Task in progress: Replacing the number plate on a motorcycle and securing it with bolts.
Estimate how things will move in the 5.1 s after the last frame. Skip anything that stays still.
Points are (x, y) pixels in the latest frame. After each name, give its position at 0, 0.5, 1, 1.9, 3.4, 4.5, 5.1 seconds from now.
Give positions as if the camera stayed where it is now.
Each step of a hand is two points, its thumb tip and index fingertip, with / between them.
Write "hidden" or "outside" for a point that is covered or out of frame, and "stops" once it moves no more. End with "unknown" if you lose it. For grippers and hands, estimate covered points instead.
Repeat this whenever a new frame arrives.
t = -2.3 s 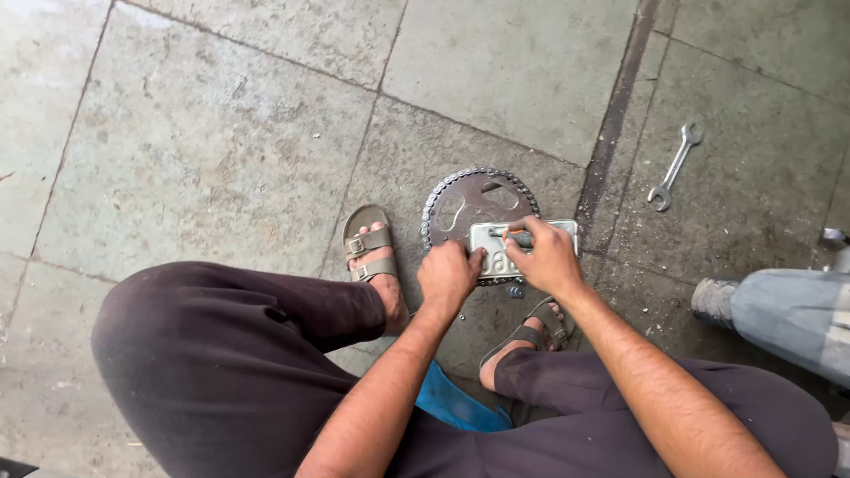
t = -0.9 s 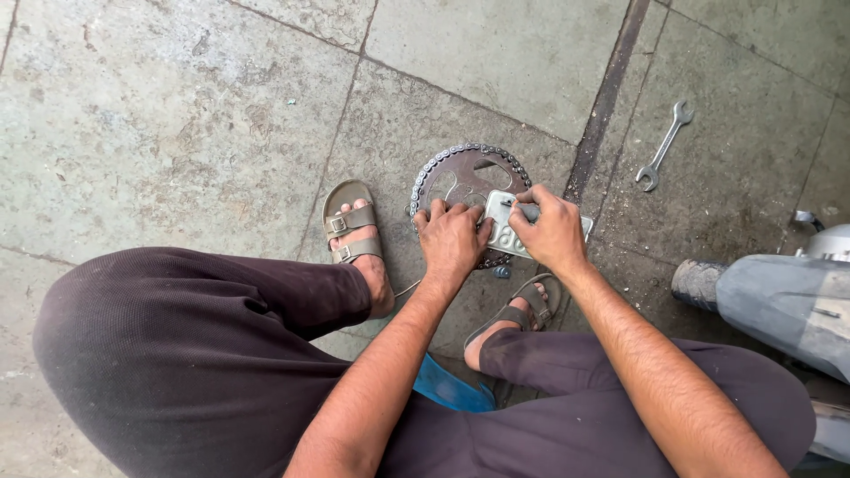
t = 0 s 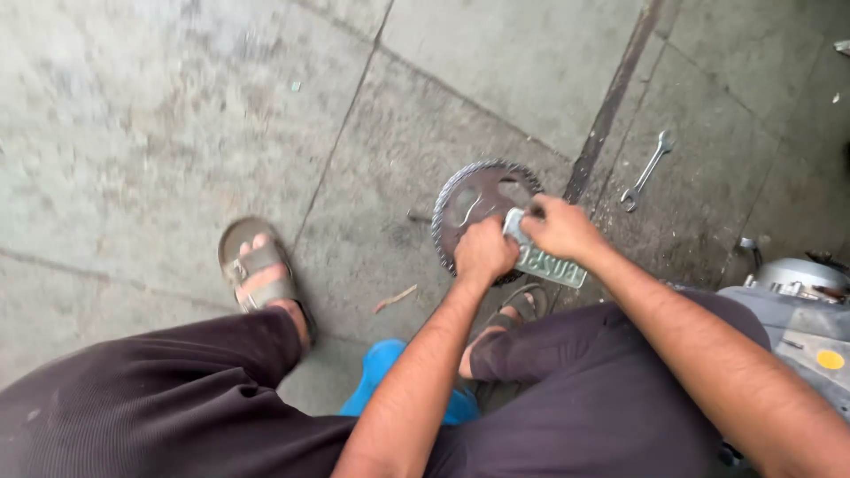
white number plate: (547, 252) (522, 236) (520, 232) (519, 228) (519, 222) stops
grey and orange screwdriver: (534, 212) (514, 206) (520, 207) (524, 206) (534, 206) hidden hidden
right hand: (522, 220)/(527, 206) (516, 220)/(515, 209) (520, 219)/(520, 209) (515, 211)/(521, 199) (521, 218)/(534, 223) (528, 219)/(522, 207) (530, 217)/(523, 202)

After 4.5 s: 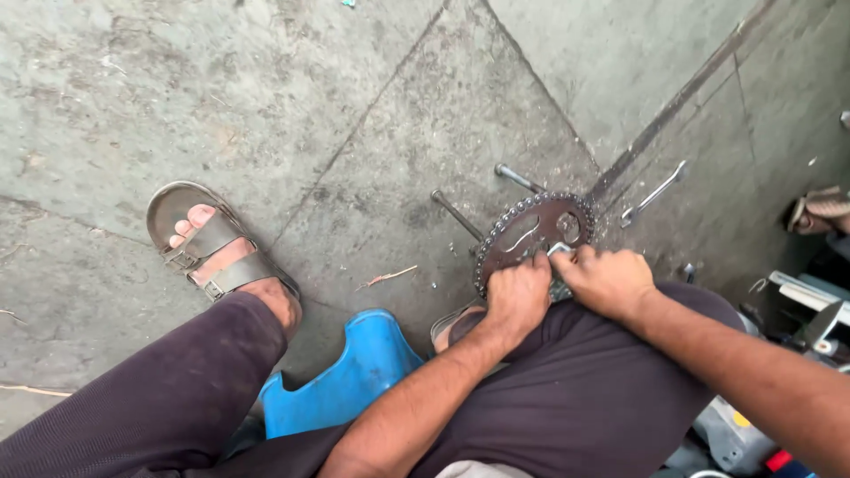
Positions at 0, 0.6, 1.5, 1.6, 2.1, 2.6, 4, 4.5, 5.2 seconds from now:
white number plate: (559, 271) (562, 273) (584, 304) (585, 311) (581, 312) (542, 306) (528, 292) (529, 294) (517, 276)
grey and orange screwdriver: hidden hidden (643, 286) (640, 298) (606, 308) (589, 302) (594, 308) (586, 299) (578, 283)
left hand: (539, 287)/(537, 265) (540, 282)/(537, 264) (556, 283)/(542, 274) (556, 292)/(542, 280) (555, 296)/(544, 276) (511, 299)/(492, 279) (553, 317)/(576, 285) (553, 321)/(577, 283) (544, 300)/(563, 258)
right hand: (572, 278)/(571, 264) (575, 277)/(572, 257) (629, 280)/(631, 277) (633, 289)/(637, 284) (600, 311)/(592, 304) (582, 310)/(584, 292) (584, 314)/(588, 298) (577, 305)/(587, 289) (563, 277)/(563, 280)

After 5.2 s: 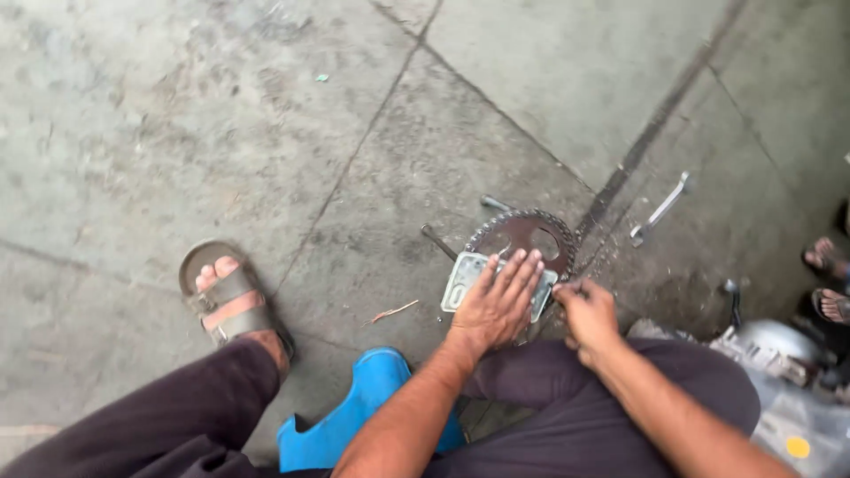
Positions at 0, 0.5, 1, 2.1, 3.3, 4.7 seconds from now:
white number plate: (498, 287) (505, 284) (486, 279) (481, 282) (495, 283) (510, 307)
grey and orange screwdriver: (568, 289) (558, 272) (555, 276) hidden (567, 270) (589, 321)
left hand: (529, 308)/(538, 263) (530, 296)/(538, 255) (519, 300)/(527, 252) (516, 298)/(524, 252) (530, 306)/(537, 257) (538, 321)/(553, 281)
right hand: (551, 285)/(553, 288) (553, 300)/(551, 286) (541, 275)/(545, 279) (548, 293)/(545, 278) (555, 280)/(564, 269) (584, 326)/(589, 308)

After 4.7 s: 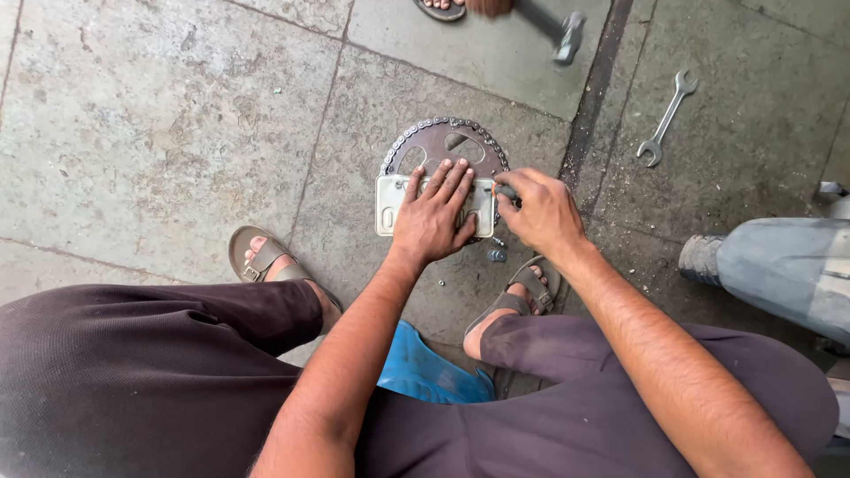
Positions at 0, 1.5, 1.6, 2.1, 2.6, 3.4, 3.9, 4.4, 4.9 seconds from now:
white number plate: (434, 207) (415, 215) (416, 211) (414, 203) (411, 208) (392, 220) (404, 215) stops
grey and orange screwdriver: (505, 191) (484, 198) (486, 189) (476, 178) (478, 175) (474, 182) stops
steel hammer: (547, 27) (547, 27) (547, 27) (547, 27) (547, 27) (547, 27) (692, 255) (554, 202) (527, 213)
left hand: (472, 218)/(468, 170) (450, 202)/(449, 177) (451, 199)/(450, 173) (445, 188)/(449, 164) (468, 193)/(468, 163) (461, 210)/(453, 190) (465, 200)/(460, 177) (468, 195)/(465, 169) (471, 197)/(471, 172)
right hand: (500, 197)/(500, 177) (483, 206)/(483, 181) (484, 197)/(484, 174) (473, 184)/(472, 161) (466, 184)/(482, 145) (446, 172)/(401, 205) (557, 228)/(571, 229) (509, 199)/(530, 185) (494, 206)/(516, 194)

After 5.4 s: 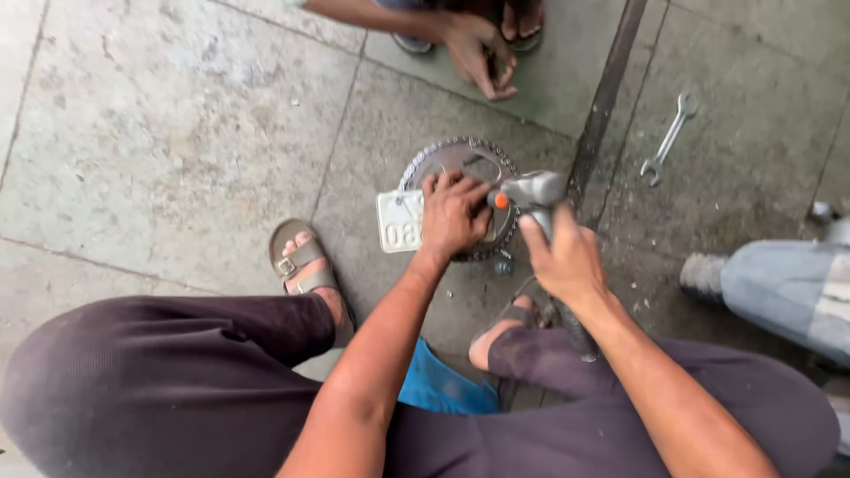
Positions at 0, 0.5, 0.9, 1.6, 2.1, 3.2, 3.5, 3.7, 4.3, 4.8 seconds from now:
white number plate: (433, 219) (437, 224) (440, 224) (439, 224) (457, 227) (527, 216) (534, 220) (538, 220) (525, 215) (527, 213)
grey and orange screwdriver: (497, 199) (496, 200) (512, 224) (365, 229) (379, 228) (431, 146) (431, 160) (435, 162) (450, 167) (478, 174)
steel hammer: (546, 223) (600, 243) (585, 255) (555, 250) (545, 263) (598, 248) (604, 251) (607, 254) (594, 249) (597, 249)
left hand: (486, 211)/(492, 183) (494, 212)/(481, 191) (494, 216)/(498, 200) (386, 225)/(363, 233) (404, 224)/(397, 234) (440, 162)/(432, 152) (440, 167)/(428, 152) (448, 168)/(431, 150) (467, 176)/(457, 157) (490, 190)/(488, 169)
right hand: (526, 213)/(546, 204) (584, 224)/(586, 219) (558, 229)/(570, 232) (524, 230)/(540, 233) (510, 233)/(518, 238) (573, 221)/(575, 223) (581, 224)/(586, 228) (585, 227)/(589, 229) (572, 222)/(576, 224) (574, 221)/(575, 226)

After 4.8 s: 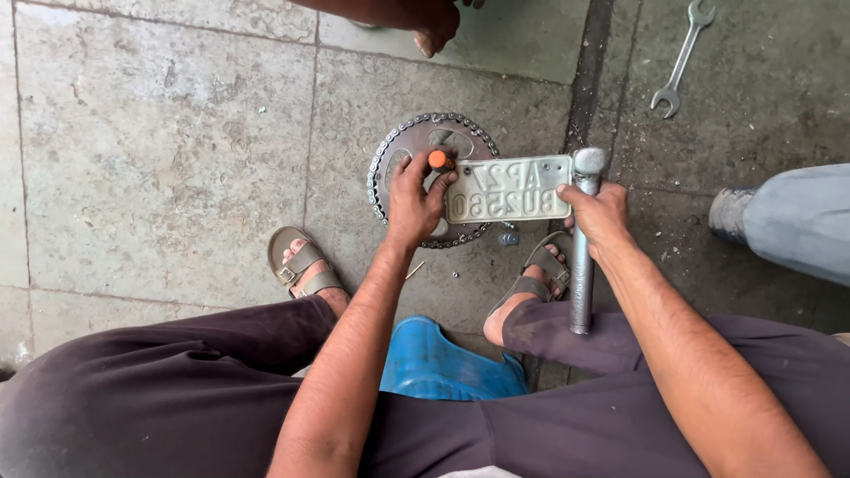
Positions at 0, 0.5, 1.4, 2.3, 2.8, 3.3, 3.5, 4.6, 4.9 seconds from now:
white number plate: (509, 189) (510, 188) (508, 190) (514, 213) (517, 200) (520, 203) (510, 207) (500, 209) (502, 218)
grey and orange screwdriver: (438, 162) (450, 166) (455, 177) (463, 205) (465, 181) (466, 191) (462, 187) (385, 102) (299, 202)
steel hammer: (584, 220) (591, 221) (428, 227) (474, 224) (621, 169) (633, 248) stops
left hand: (455, 176)/(448, 154) (457, 177)/(451, 155) (457, 184)/(454, 159) (451, 200)/(455, 166) (471, 190)/(456, 168) (467, 198)/(472, 159) (468, 196)/(470, 165) (409, 96)/(401, 93) (312, 190)/(298, 201)
right hand: (561, 190)/(564, 194) (560, 190)/(563, 193) (474, 209)/(498, 189) (484, 201)/(502, 175) (604, 175)/(632, 164) (581, 154)/(563, 155) (537, 185)/(542, 174) (539, 197)/(542, 186) (540, 210)/(538, 204)

